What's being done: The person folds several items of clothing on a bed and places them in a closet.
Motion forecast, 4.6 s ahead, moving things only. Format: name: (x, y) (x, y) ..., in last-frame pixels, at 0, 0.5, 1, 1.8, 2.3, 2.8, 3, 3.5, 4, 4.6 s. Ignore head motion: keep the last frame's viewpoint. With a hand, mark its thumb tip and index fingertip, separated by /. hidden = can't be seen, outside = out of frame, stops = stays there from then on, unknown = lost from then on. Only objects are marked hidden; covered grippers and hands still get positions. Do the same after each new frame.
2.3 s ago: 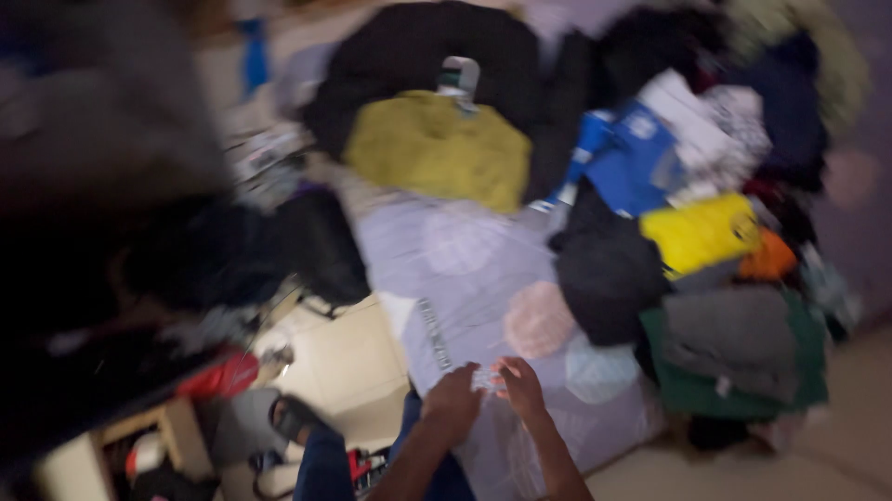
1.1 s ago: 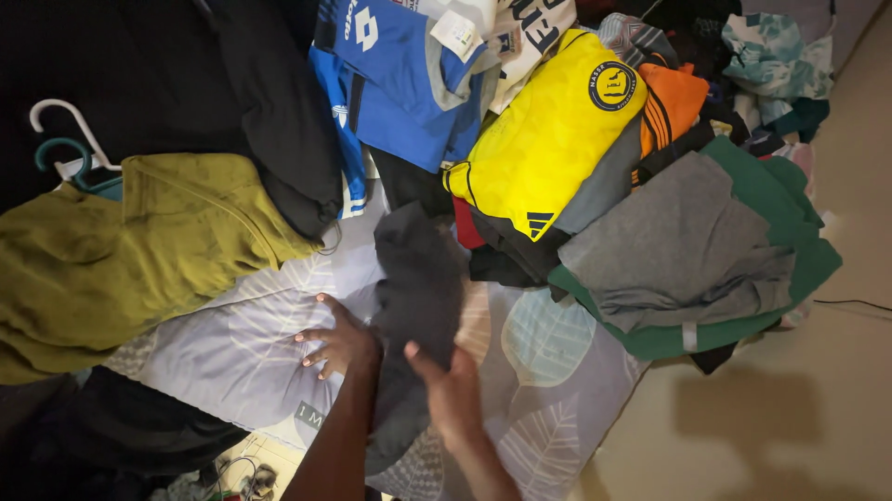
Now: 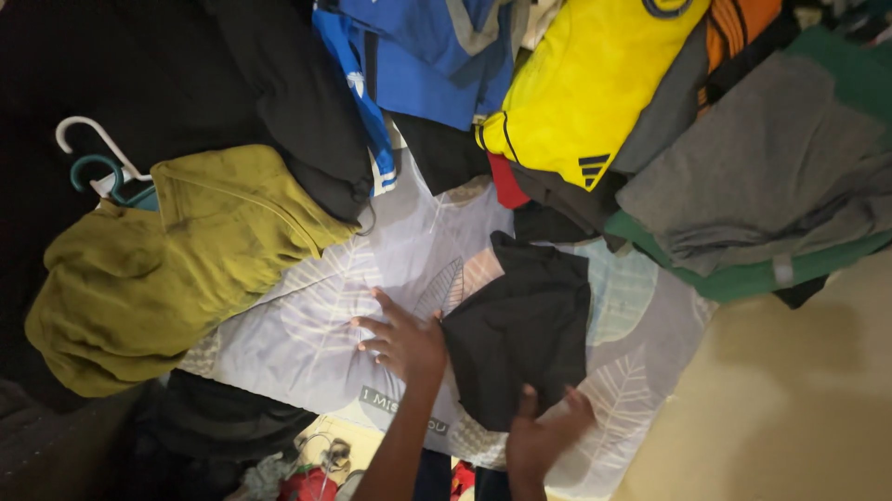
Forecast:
dark grey shorts: (519, 334) (529, 327) (499, 380) (471, 330) (488, 336) (526, 361) (556, 370) (534, 349) (537, 340) (526, 328)
left hand: (436, 313)/(372, 292) (463, 356)/(459, 345) (434, 431)/(434, 417) (532, 465)/(529, 411) (410, 299)/(372, 273) (442, 320)/(417, 305) (426, 305)/(417, 293) (421, 328)/(396, 304) (448, 249)/(436, 245) (492, 285)/(494, 254)
right hand: (523, 393)/(553, 389) (479, 367)/(499, 343) (518, 435)/(506, 409) (577, 398)/(574, 387) (555, 393)/(579, 377) (626, 399)/(623, 401) (681, 412)/(662, 419) (603, 413)/(642, 414) (566, 372)/(597, 348) (529, 387)/(569, 364)

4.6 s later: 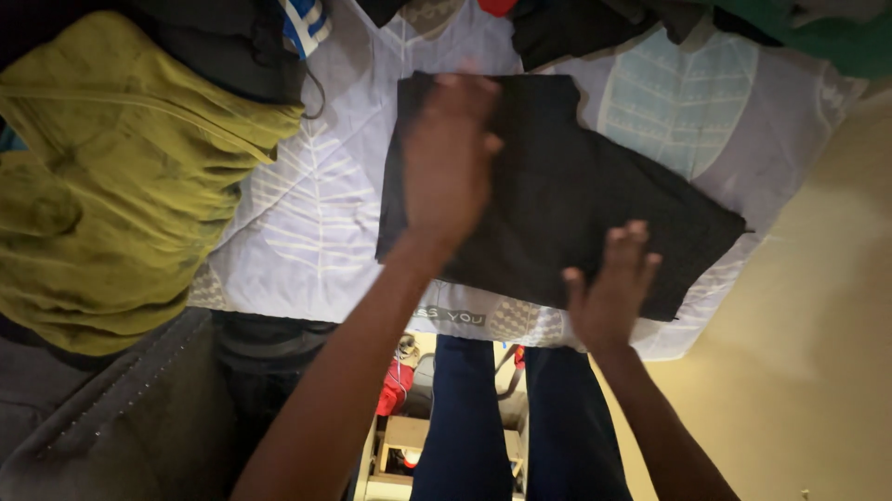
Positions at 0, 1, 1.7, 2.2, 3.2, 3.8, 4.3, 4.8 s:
dark grey shorts: (551, 195) (554, 204) (641, 227) (662, 239) outside outside outside outside
left hand: (492, 145)/(484, 96) (442, 214)/(425, 204) (682, 314)/(707, 274) (600, 248)/(577, 215) outside outside outside outside
right hand: (571, 267)/(624, 229) (466, 291)/(503, 246) (545, 303)/(530, 302) (663, 329)/(669, 331) outside outside outside outside

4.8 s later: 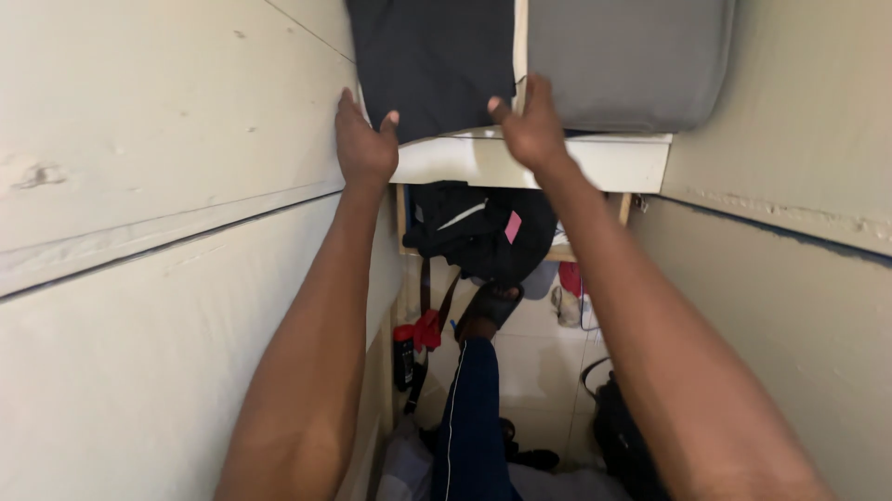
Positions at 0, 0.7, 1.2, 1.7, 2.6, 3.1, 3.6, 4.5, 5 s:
dark grey shorts: (435, 63) (456, 137) (456, 137) hidden hidden hidden hidden hidden hidden
left hand: (396, 112)/(351, 88) (579, 493)/(580, 465) outside outside outside outside outside outside outside
right hand: (493, 103)/(525, 81) outside outside outside outside outside outside outside outside

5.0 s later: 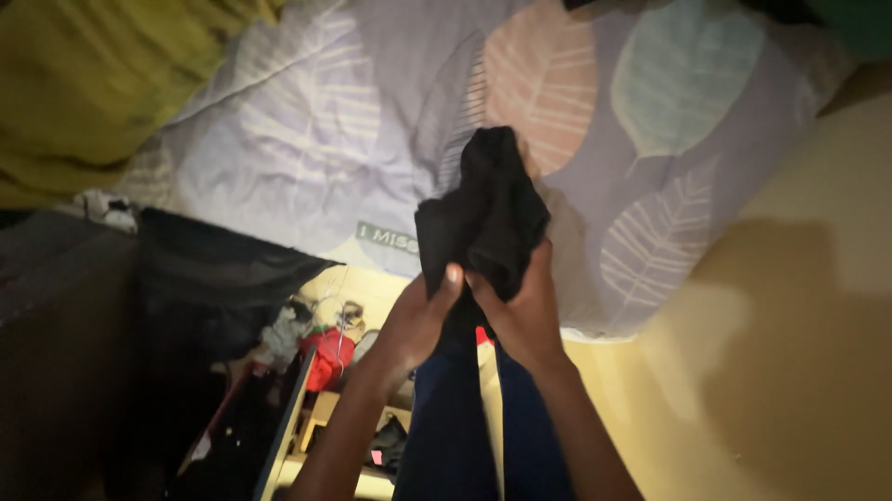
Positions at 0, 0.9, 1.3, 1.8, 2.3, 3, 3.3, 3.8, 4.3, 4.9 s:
black trousers with a small round badge: (484, 223) (645, 218) (605, 219) (523, 226) (348, 190) (469, 190) (591, 148) (491, 199) (461, 205) (404, 206)
left hand: (459, 263)/(462, 257) (505, 192)/(489, 174) (470, 205)/(464, 195) (373, 212)/(387, 200) (294, 226)/(302, 218) (277, 149)/(282, 119) (264, 166)/(307, 154) (239, 229)/(282, 205) (209, 167)/(166, 162) (207, 182)/(133, 164)
right hand: (477, 267)/(524, 218) (619, 250)/(684, 247) (636, 272)/(670, 265) (366, 281)/(373, 237) (438, 224)/(440, 192) (730, 242)/(734, 216) (825, 280)/(823, 263) (654, 334)/(642, 327) (441, 249)/(461, 190) (383, 263)/(365, 201)

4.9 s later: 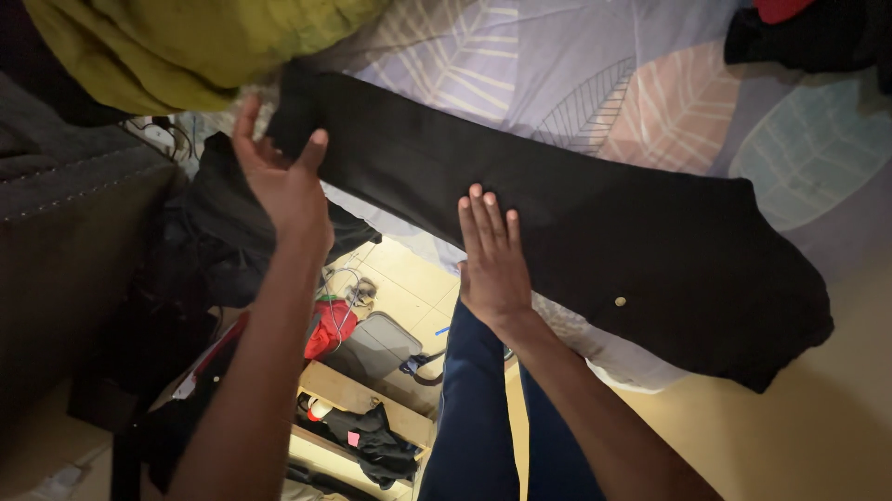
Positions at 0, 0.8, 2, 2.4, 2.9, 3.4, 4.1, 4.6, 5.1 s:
black trousers with a small round badge: (557, 223) (631, 238) (766, 289) (743, 300) (749, 300) (739, 290) (666, 273) (699, 288) (594, 312)
left hand: (327, 138)/(260, 99) (551, 232)/(580, 187) (714, 282)/(729, 229) (764, 286)/(781, 253) (699, 228)/(702, 181) (678, 233)/(639, 210) (774, 291)/(770, 244) (750, 282)/(758, 221) (572, 290)/(541, 274)
right hand: (461, 262)/(469, 198) (413, 276)/(432, 228) (540, 276)/(539, 254) (559, 272)/(577, 257) (590, 305)/(574, 305) (610, 316)/(699, 298) (554, 325)/(542, 305) (678, 346)/(638, 335) (647, 323)/(613, 311)

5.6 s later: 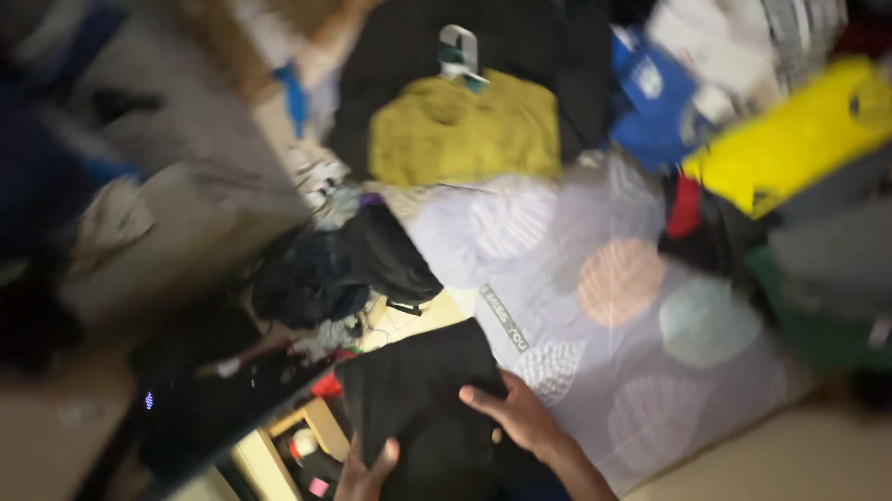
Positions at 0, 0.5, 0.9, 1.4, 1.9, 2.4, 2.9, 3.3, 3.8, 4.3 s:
black trousers with a small round badge: (422, 411) outside outside outside outside outside hidden hidden hidden hidden
left hand: (396, 445)/(383, 413) outside outside outside outside outside outside (414, 448)/(423, 450) (417, 450)/(420, 447) (450, 457)/(452, 453)
right hand: (466, 395)/(463, 382) outside outside outside outside outside (363, 466)/(367, 455) (380, 445)/(389, 430) (386, 438)/(391, 431) (370, 451)/(375, 444)

